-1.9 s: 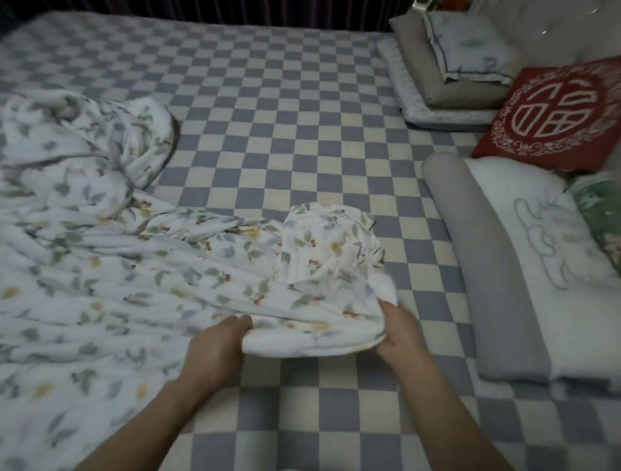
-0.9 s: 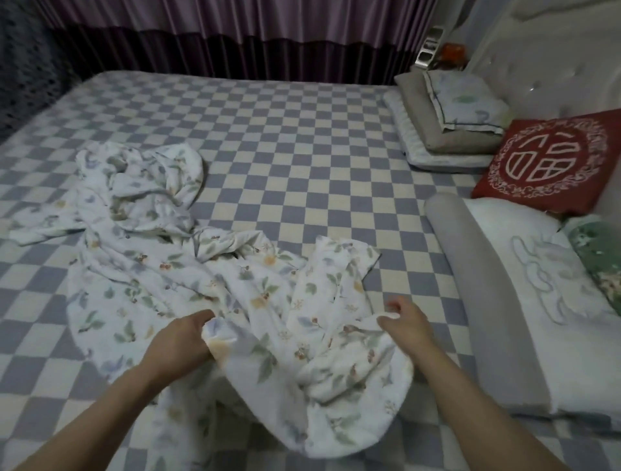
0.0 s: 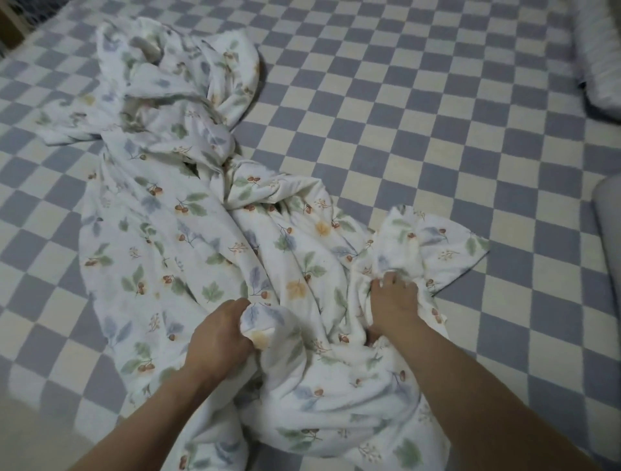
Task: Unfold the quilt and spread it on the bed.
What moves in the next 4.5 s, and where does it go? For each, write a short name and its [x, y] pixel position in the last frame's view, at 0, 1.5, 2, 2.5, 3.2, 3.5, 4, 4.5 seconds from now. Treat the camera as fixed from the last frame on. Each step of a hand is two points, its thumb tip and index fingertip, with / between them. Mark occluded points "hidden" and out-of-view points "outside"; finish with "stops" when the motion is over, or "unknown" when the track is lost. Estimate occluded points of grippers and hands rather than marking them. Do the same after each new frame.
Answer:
white leaf-patterned quilt: [228, 248] [379, 88] [465, 147] outside [478, 307] [364, 318] outside outside
left hand: [261, 332]/[253, 321] outside [471, 352]/[486, 230] outside/[582, 452] outside outside outside outside
right hand: [373, 322]/[378, 273] [519, 306]/[530, 296] unknown

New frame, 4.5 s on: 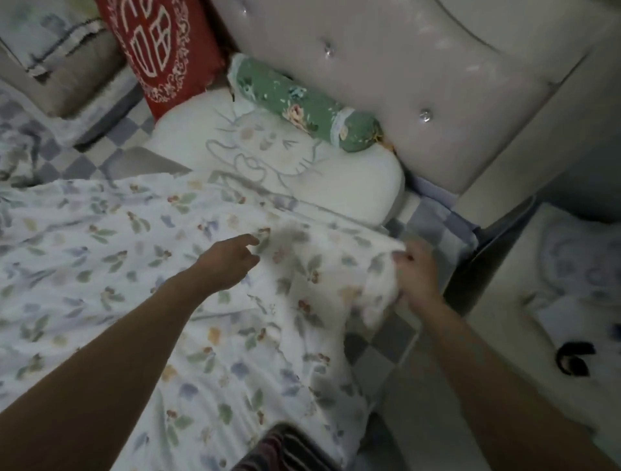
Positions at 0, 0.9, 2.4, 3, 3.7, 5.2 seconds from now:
white leaf-patterned quilt: [126, 277] outside outside outside hidden hidden
left hand: [257, 250]/[259, 237] outside outside outside unknown
right hand: [398, 248]/[392, 252] [237, 397]/[230, 361] outside unknown

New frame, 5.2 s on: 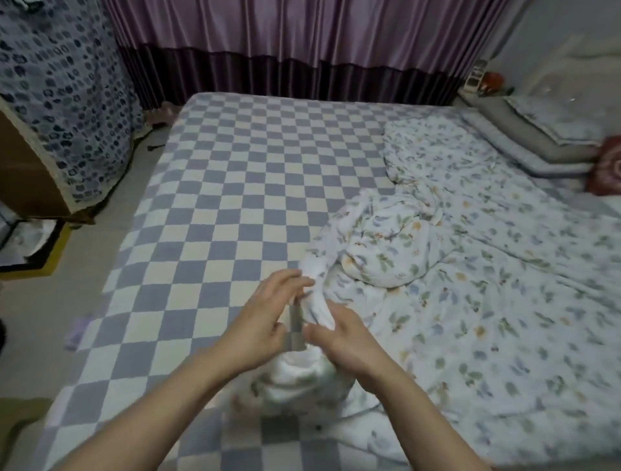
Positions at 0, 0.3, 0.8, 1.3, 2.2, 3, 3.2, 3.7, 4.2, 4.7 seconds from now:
white leaf-patterned quilt: [456, 262] [440, 305] [382, 423] [166, 464] [171, 354] [407, 303] [407, 303] [407, 303] [411, 306] [364, 258]
left hand: [279, 318]/[322, 287] [270, 319]/[270, 320] [180, 331]/[186, 339] [61, 287]/[73, 300] [26, 313]/[50, 311] outside/[31, 308] outside/[32, 274] [72, 211]/[97, 213] [158, 183]/[175, 188] [204, 183]/[218, 182]
right hand: [304, 329]/[297, 321] [267, 403]/[274, 408] outside outside outside outside/[6, 432] [19, 379]/[42, 364] [102, 261]/[116, 261] [217, 237]/[238, 250] [161, 184]/[166, 180]

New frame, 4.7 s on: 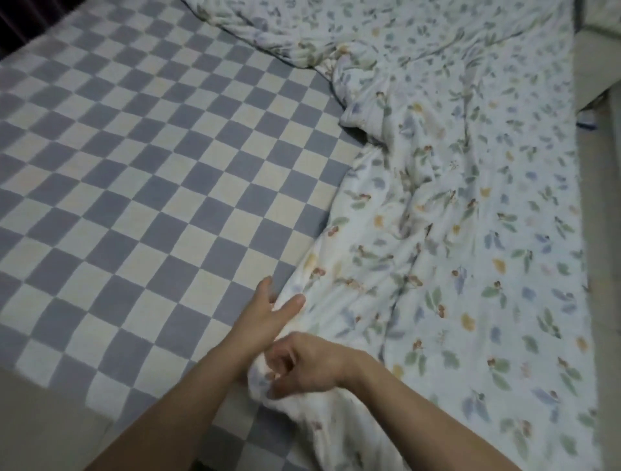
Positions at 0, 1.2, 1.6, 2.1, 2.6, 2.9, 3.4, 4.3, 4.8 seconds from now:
white leaf-patterned quilt: [446, 155] [385, 142] [387, 125] [371, 118] [340, 129] [315, 111] [225, 107] [88, 202] [128, 234]
left hand: [302, 294]/[273, 272] [73, 177]/[69, 191] [6, 261]/[60, 286] outside/[32, 238] outside outside outside outside outside
right hand: [272, 382]/[290, 369] [152, 350]/[173, 328] [92, 261]/[72, 238] outside/[87, 259] outside outside outside outside outside

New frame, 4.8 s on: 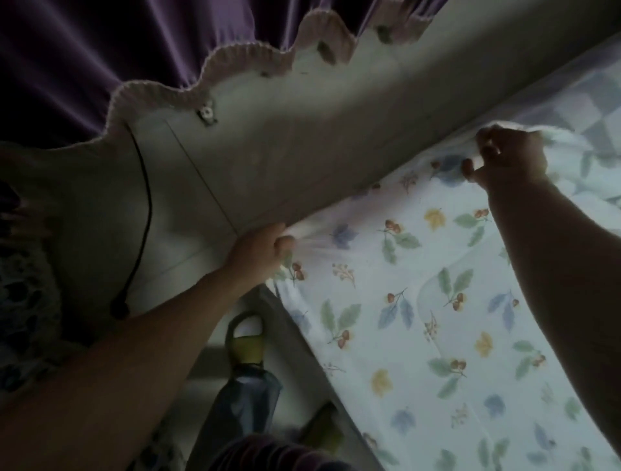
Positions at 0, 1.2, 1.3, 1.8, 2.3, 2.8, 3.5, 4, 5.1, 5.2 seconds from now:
white leaf-patterned quilt: [466, 340] outside outside outside outside outside outside outside outside outside
left hand: [288, 239]/[280, 250] outside outside outside outside outside outside outside outside outside
right hand: [471, 144]/[478, 132] outside outside outside outside outside outside outside outside outside

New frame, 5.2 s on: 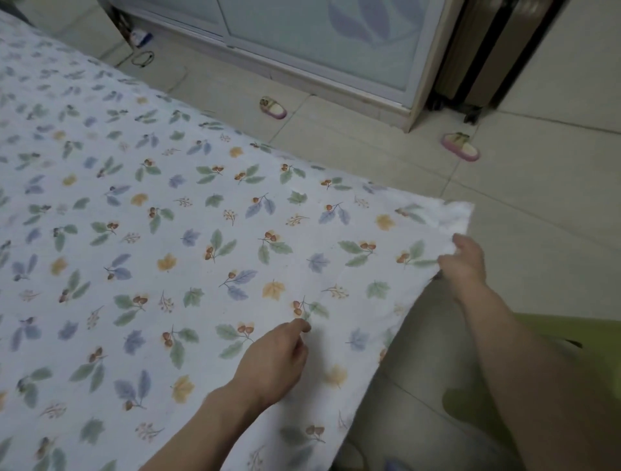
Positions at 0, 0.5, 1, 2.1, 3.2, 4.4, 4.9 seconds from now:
white leaf-patterned quilt: [136, 243] [3, 281] [18, 293] stops
left hand: [301, 329]/[311, 313] [241, 385]/[256, 356] unknown
right hand: [442, 255]/[455, 239] [397, 312]/[401, 278] outside unknown

